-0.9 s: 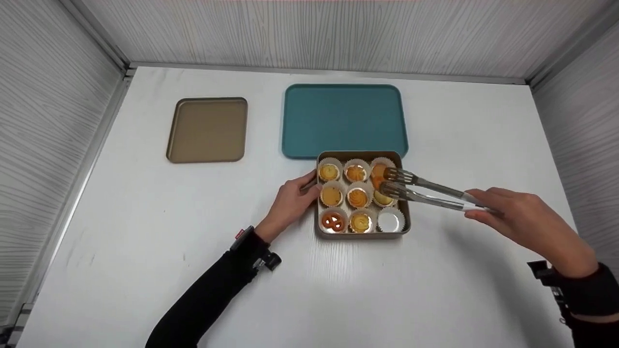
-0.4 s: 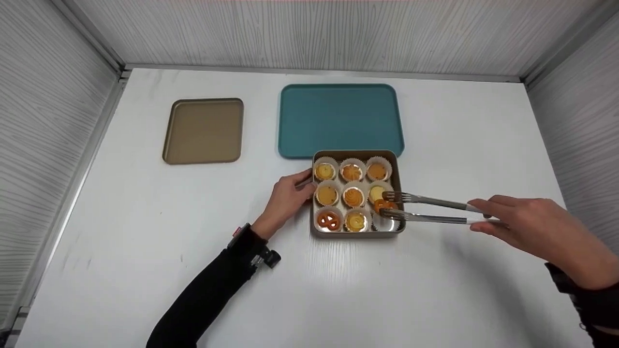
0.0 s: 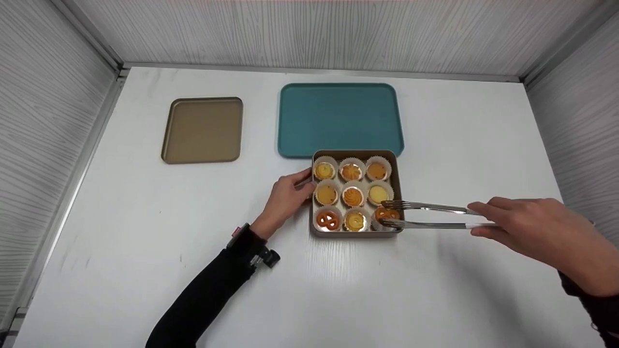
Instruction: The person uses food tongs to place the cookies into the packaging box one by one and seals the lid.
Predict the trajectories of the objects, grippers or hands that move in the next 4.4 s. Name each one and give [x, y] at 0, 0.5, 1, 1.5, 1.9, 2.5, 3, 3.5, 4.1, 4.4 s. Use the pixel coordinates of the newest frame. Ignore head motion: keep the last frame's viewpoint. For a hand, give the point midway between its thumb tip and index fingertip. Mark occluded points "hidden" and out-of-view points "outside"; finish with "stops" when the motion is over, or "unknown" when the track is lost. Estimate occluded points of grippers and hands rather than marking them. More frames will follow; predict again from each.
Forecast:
metal food tongs: [468, 217] [469, 215] [464, 217] [458, 180] [465, 173] [456, 178] stops
left hand: [310, 170] [311, 170] [311, 171] [312, 171] [312, 171] [311, 171] [311, 171] [306, 168] [259, 137] unknown
right hand: [468, 217] [458, 217] [451, 215] [458, 182] [461, 176] [454, 187] [453, 190] [443, 173] [403, 160] unknown

